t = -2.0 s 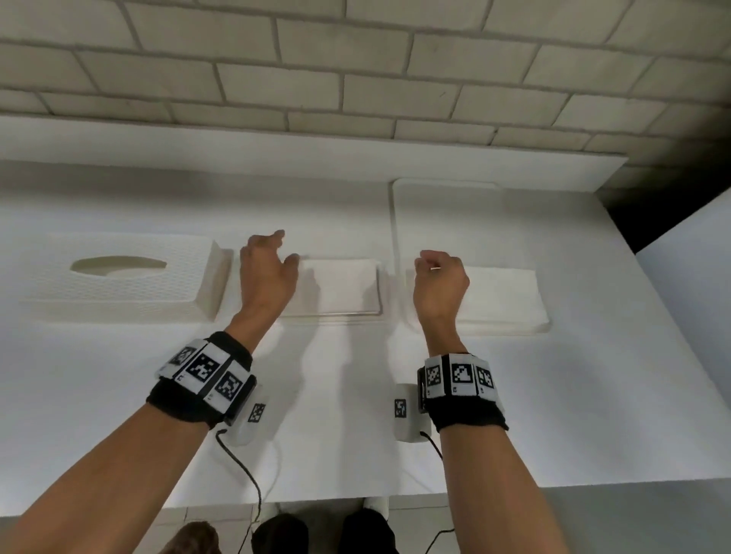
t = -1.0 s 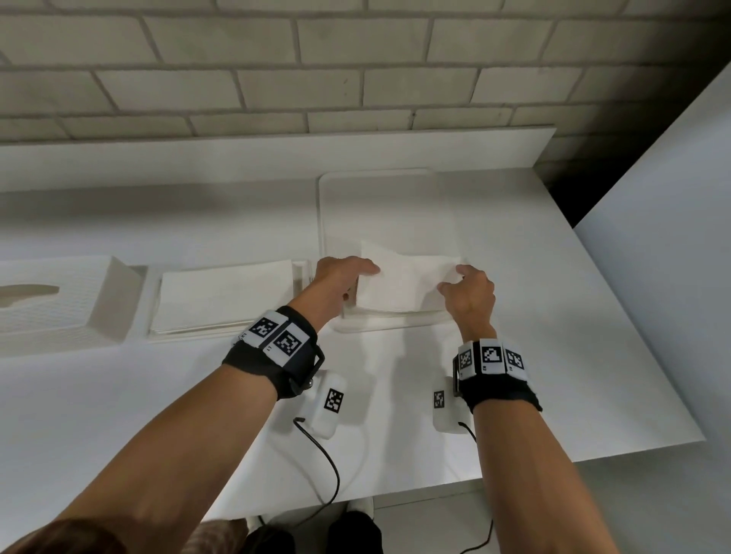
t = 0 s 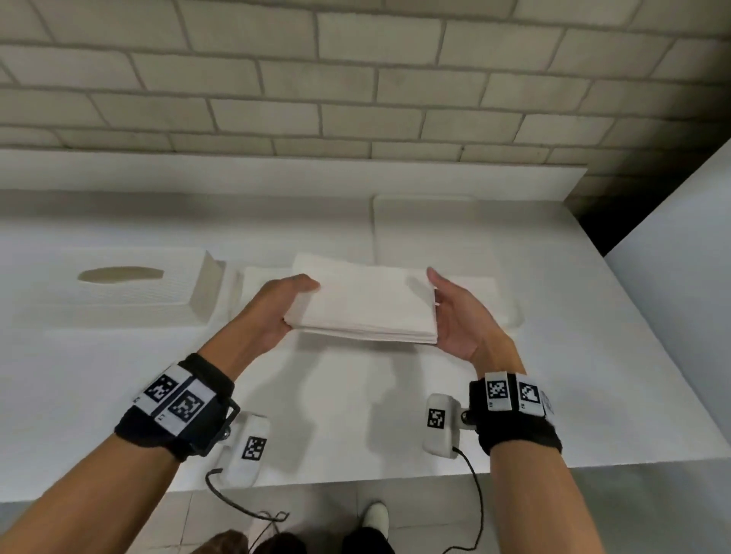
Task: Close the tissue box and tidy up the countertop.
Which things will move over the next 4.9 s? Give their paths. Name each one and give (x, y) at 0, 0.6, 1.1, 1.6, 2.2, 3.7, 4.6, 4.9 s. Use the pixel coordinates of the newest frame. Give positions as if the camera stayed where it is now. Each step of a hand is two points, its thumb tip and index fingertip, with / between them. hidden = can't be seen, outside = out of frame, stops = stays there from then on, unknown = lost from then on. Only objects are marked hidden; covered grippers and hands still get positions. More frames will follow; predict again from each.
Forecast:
stack of white tissues: (365, 300) (295, 345) (299, 346) (290, 279) (294, 279) (294, 288) stops
stack of white tissues: (480, 295) (480, 295) (480, 295) (480, 295) (480, 295) (456, 293) (300, 315) (288, 339)
left hand: (321, 284)/(324, 282) (251, 357)/(252, 324) (248, 355)/(250, 330) (240, 277)/(240, 266) (251, 278)/(247, 277) (425, 286)/(412, 287) (263, 314)/(263, 303) (258, 346)/(251, 319)
right hand: (426, 273)/(402, 293) (349, 364)/(344, 337) (353, 366)/(347, 344) (350, 283)/(354, 274) (343, 280)/(351, 278) (484, 305)/(487, 306) (355, 312)/(346, 305) (340, 351)/(334, 330)

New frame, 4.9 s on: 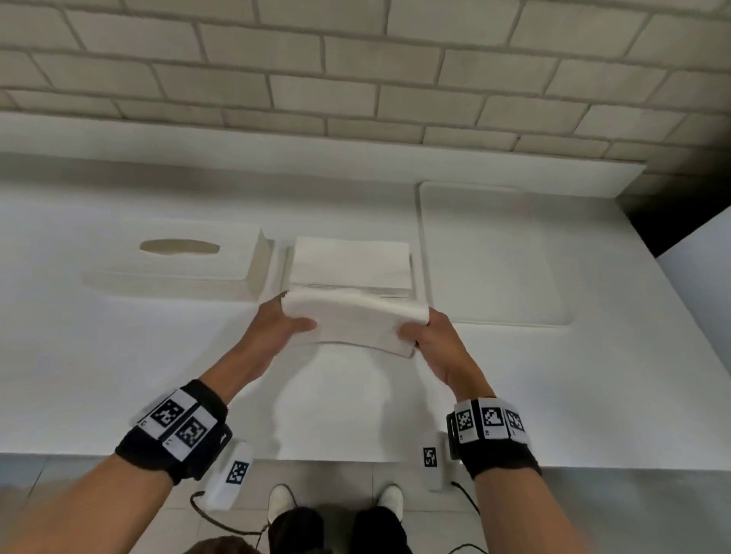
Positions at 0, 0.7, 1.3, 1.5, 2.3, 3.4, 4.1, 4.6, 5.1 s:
white woven tissue box cover: (180, 260) (180, 260) (180, 260) (180, 260) (180, 260) (300, 199) (351, 262) (352, 265) (346, 274)
stack of white tissues: (354, 320) (354, 332) (348, 250) (348, 253) (313, 259) (313, 259) hidden hidden hidden
left hand: (320, 325)/(309, 298) (303, 328)/(306, 312) (305, 251)/(300, 240) (306, 258)/(304, 245) (205, 208)/(203, 198) (215, 201)/(224, 208) (296, 258)/(292, 266) (292, 264)/(290, 263) (279, 272)/(284, 271)
right hand: (397, 336)/(391, 315) (413, 344)/(403, 334) (409, 253)/(411, 241) (408, 259)/(408, 249) (325, 199)/(323, 197) (368, 196)/(383, 181) (413, 270)/(413, 251) (418, 272)/(414, 269) (418, 286)/(407, 278)

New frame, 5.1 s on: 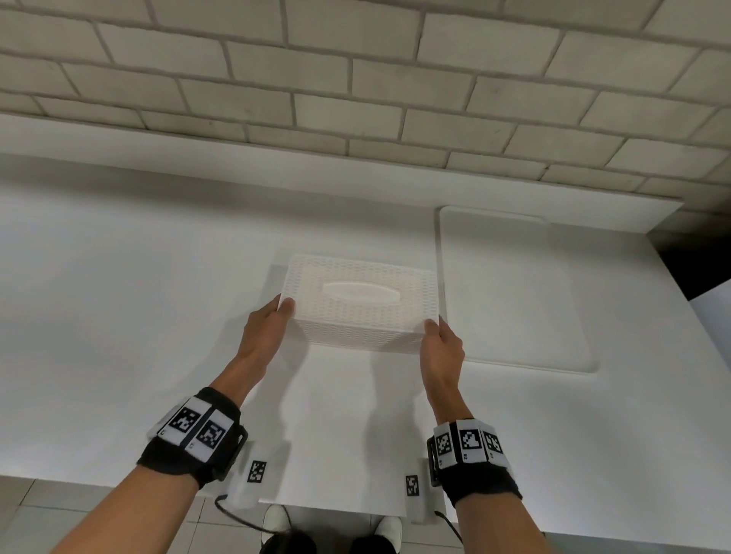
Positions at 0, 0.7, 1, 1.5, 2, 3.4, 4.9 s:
white woven tissue box cover: (360, 303) (353, 313) stops
left hand: (291, 299)/(296, 296) (284, 315)/(287, 306) (292, 275)/(285, 276) (296, 273)/(280, 274) (341, 299)/(344, 287) (349, 314)/(351, 302) (347, 312)/(350, 304)
right hand: (435, 323)/(423, 312) (428, 332)/(420, 320) (429, 297)/(424, 299) (425, 288)/(416, 304) (369, 303)/(362, 301) (363, 304)/(358, 307) (363, 305)/(360, 308)

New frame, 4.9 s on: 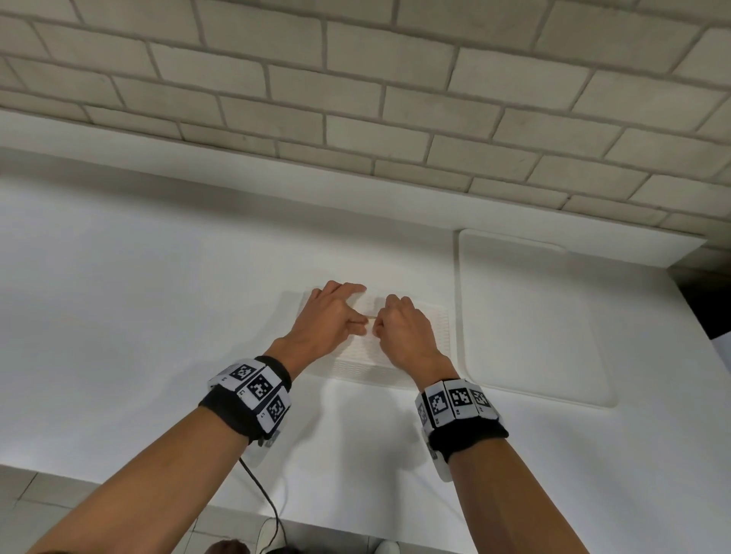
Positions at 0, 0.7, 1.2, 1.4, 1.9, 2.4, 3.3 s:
left hand: (366, 329)/(369, 320) (370, 334)/(367, 335) (352, 320)/(359, 329) (353, 318)/(360, 326) (368, 323)/(369, 323) (370, 322)/(373, 320) (307, 275)/(308, 286)
right hand: (382, 323)/(379, 326) (385, 318)/(381, 319) (389, 317)/(381, 315) (373, 330)/(375, 319) (379, 325)/(376, 322) (376, 324)/(376, 322) (462, 308)/(440, 313)

